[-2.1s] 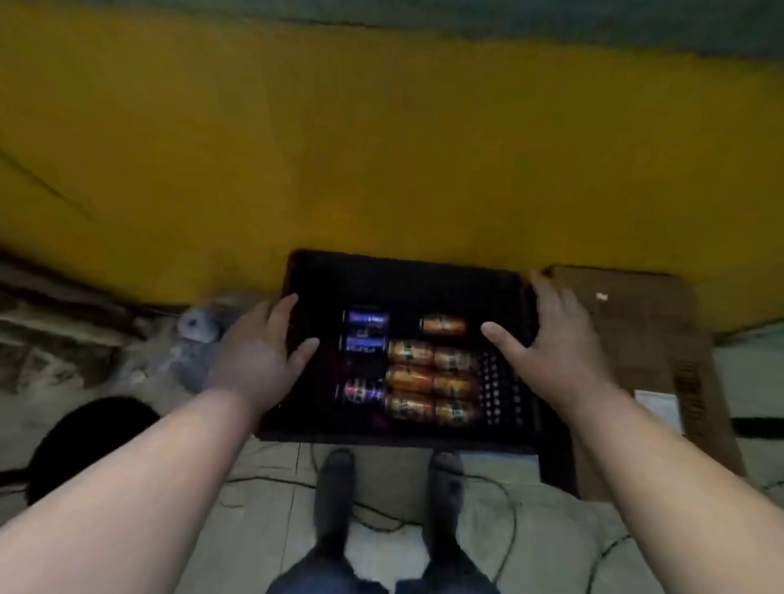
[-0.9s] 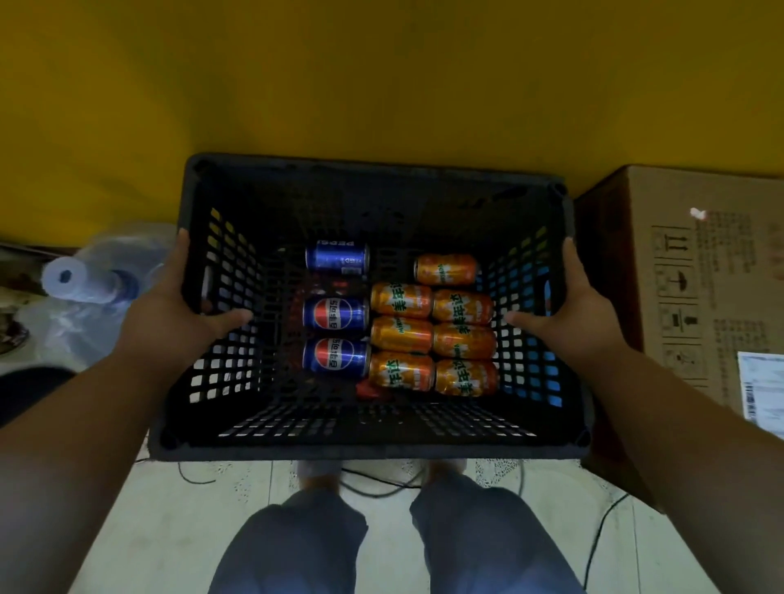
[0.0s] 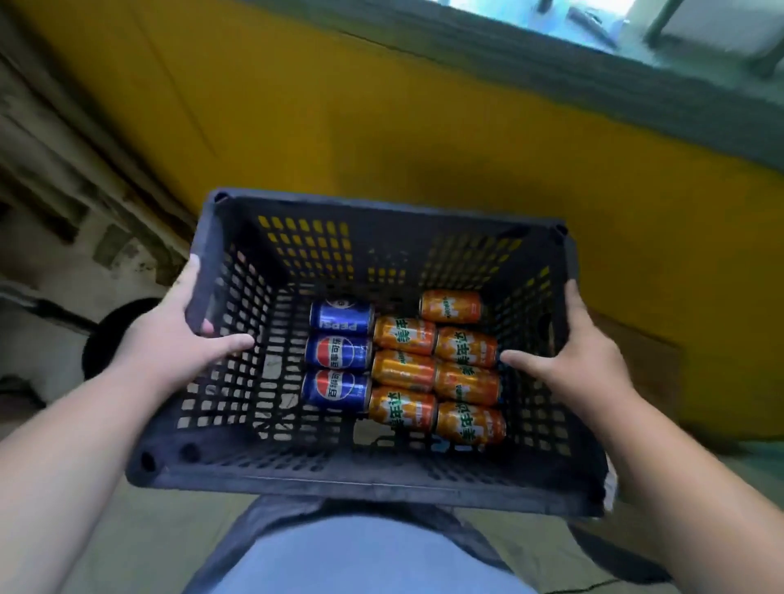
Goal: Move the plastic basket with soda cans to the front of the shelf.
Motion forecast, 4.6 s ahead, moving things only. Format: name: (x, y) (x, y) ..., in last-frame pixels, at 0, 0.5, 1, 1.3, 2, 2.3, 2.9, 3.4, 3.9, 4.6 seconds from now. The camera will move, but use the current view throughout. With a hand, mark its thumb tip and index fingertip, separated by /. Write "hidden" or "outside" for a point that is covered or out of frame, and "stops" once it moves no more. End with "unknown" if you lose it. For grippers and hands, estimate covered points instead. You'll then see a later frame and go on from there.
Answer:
black plastic basket: (382, 353) (197, 523) outside outside hidden hidden hidden hidden hidden hidden
blue Pepsi can: (341, 317) (110, 530) outside outside hidden hidden hidden hidden hidden hidden
blue Pepsi can: (338, 353) (175, 532) outside outside hidden hidden hidden hidden hidden hidden
blue Pepsi can: (336, 391) (194, 583) outside outside outside hidden hidden hidden hidden hidden
orange Mirinda can: (404, 334) (217, 465) outside outside hidden hidden hidden hidden hidden hidden
orange Mirinda can: (403, 370) (267, 477) outside outside outside outside hidden hidden hidden hidden
orange Mirinda can: (402, 408) (293, 520) outside outside outside outside hidden hidden hidden hidden
left hand: (256, 334)/(192, 256) outside unknown
right hand: (498, 352)/(574, 274) (313, 406)/(331, 262) outside outside unknown

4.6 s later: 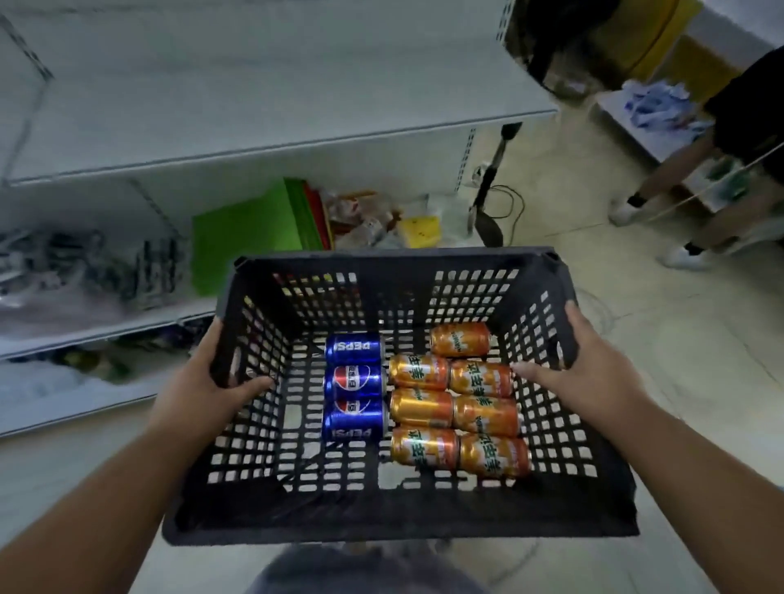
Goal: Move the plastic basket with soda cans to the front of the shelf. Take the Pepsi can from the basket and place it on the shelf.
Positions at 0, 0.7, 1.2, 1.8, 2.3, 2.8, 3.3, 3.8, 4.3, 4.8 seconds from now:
black plastic basket: (398, 394) (356, 396) (344, 391) stops
blue Pepsi can: (355, 348) (321, 374) (320, 380) (313, 375) (313, 375) (320, 379) (290, 389) (287, 403) (245, 391) (133, 373)
blue Pepsi can: (355, 381) (326, 411) (323, 405) (324, 401) (324, 401) (324, 401) (324, 401) (318, 396) (308, 381) (256, 348)
blue Pepsi can: (354, 419) (329, 412) (327, 410) (317, 406) stops
orange Mirinda can: (419, 372) (360, 377) (351, 379) stops
orange Mirinda can: (421, 408) (371, 406) (361, 401) stops
orange Mirinda can: (425, 447) (377, 429) (366, 420) stops
left hand: (273, 378)/(224, 315) (283, 403)/(246, 374) (287, 400)/(258, 380) (305, 420)/(284, 397) (312, 391)/(303, 393) (318, 367)/(304, 384) (294, 381)/(277, 382) (287, 391)/(287, 391) (249, 372)/(245, 373) (149, 334)/(138, 327)
right hand: (509, 364)/(571, 298) (405, 365)/(430, 324) (389, 372)/(406, 335) (375, 392)/(389, 362) (343, 380)/(348, 359) (335, 384)/(338, 363) (315, 397)/(316, 378) (314, 406)/(314, 387) (295, 384)/(305, 372) (210, 351)/(241, 331)

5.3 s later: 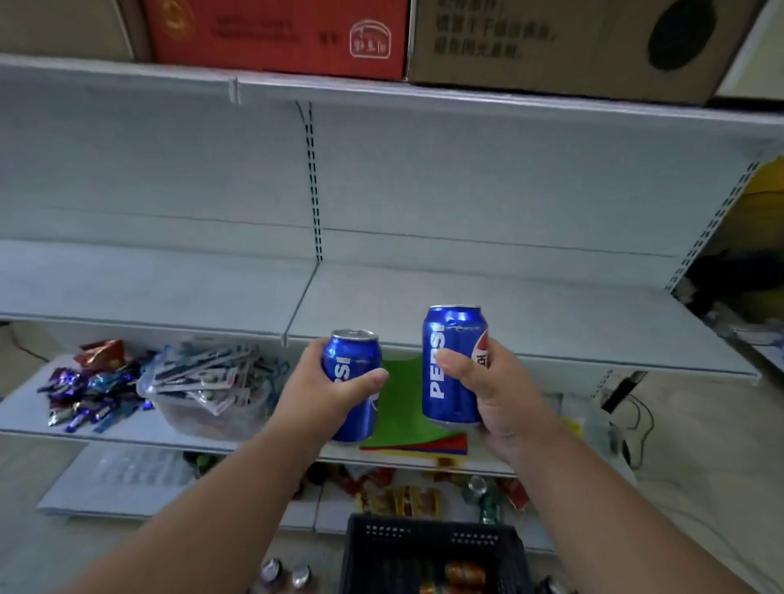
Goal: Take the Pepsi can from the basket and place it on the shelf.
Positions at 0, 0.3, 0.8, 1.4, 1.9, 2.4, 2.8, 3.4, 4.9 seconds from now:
blue Pepsi can: (352, 385) (335, 292) (333, 259) (333, 248) stops
blue Pepsi can: (454, 365) (414, 275) (385, 269) (367, 267) (364, 257) stops
left hand: (382, 379)/(355, 353) (357, 286)/(339, 268) (346, 260)/(331, 248) (340, 255)/(317, 242) (351, 297)/(326, 269) (351, 296)/(328, 269) (351, 298)/(330, 272) (407, 376)/(383, 342) outside
right hand: (437, 362)/(436, 345) (386, 264)/(406, 261) (363, 260)/(383, 257) (348, 268)/(364, 258) (340, 261)/(366, 254) (348, 262)/(375, 252) (356, 265)/(391, 246) (428, 335)/(454, 293) outside/(450, 574)

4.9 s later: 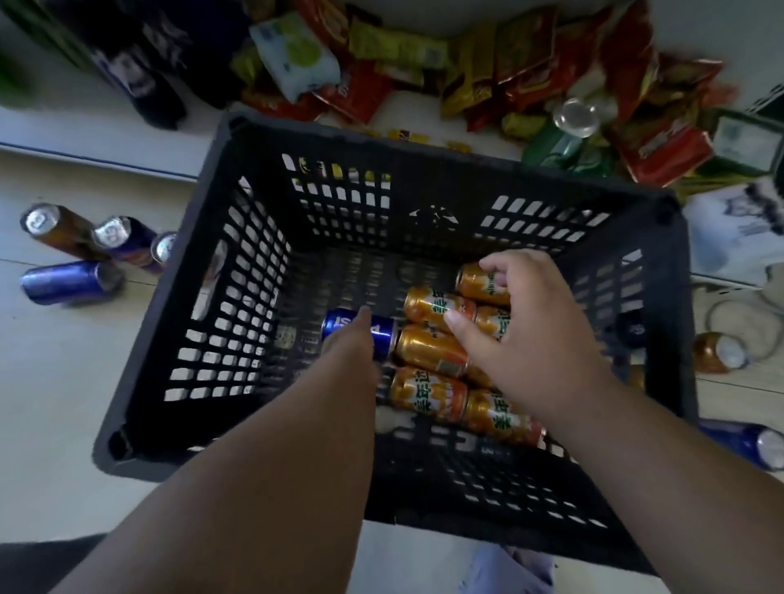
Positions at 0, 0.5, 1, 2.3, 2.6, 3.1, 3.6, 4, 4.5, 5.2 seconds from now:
blue Pepsi can: (359, 333) (349, 299) (352, 311) hidden hidden hidden hidden hidden hidden hidden
left hand: (371, 303)/(365, 335) (373, 287)/(329, 301) (381, 317)/(349, 298) unknown
right hand: (451, 316)/(478, 261) (432, 314)/(452, 266) (411, 308)/(429, 277) unknown

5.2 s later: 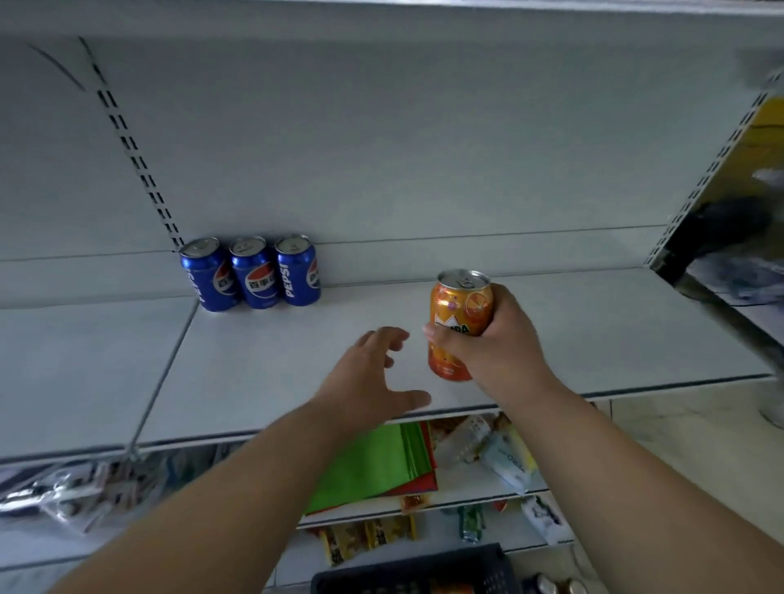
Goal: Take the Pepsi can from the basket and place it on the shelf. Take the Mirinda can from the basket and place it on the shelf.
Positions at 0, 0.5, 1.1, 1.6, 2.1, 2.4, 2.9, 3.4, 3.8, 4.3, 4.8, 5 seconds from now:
orange Mirinda can: (459, 325) (533, 337) (532, 299) (514, 294) (485, 261) (485, 259) stops
left hand: (430, 394)/(409, 332) (531, 401)/(485, 328) (514, 345)/(466, 299) (525, 335)/(472, 298) (522, 337)/(470, 299) (524, 336)/(471, 298) (565, 401)/(539, 371) outside outside outside outside outside
right hand: (425, 327)/(460, 290) (506, 351)/(524, 302) (514, 306)/(531, 278) (508, 315)/(522, 293) (481, 280)/(496, 263) (484, 280)/(501, 264) (611, 371)/(621, 314) outside/(605, 516) outside outside outside outside

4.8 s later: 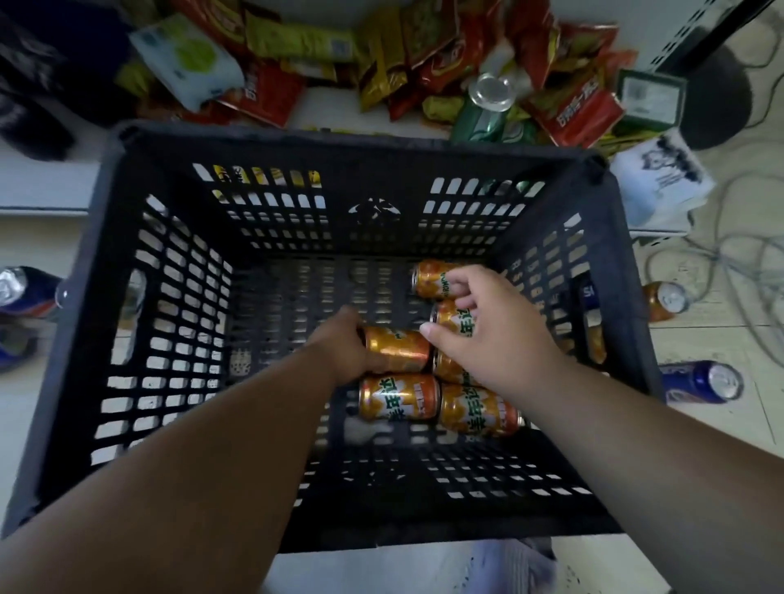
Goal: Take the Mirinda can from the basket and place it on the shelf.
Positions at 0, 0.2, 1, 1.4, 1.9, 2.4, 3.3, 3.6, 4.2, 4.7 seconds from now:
orange Mirinda can: (394, 349) (327, 315) (266, 318) hidden hidden hidden hidden hidden hidden hidden
orange Mirinda can: (399, 397) (399, 397) (374, 378) hidden hidden hidden hidden hidden hidden hidden
left hand: (401, 362)/(366, 327) (343, 313)/(309, 273) (268, 263)/(294, 284) unknown
right hand: (420, 326)/(441, 269) (402, 337)/(421, 277) (357, 402)/(372, 362) unknown

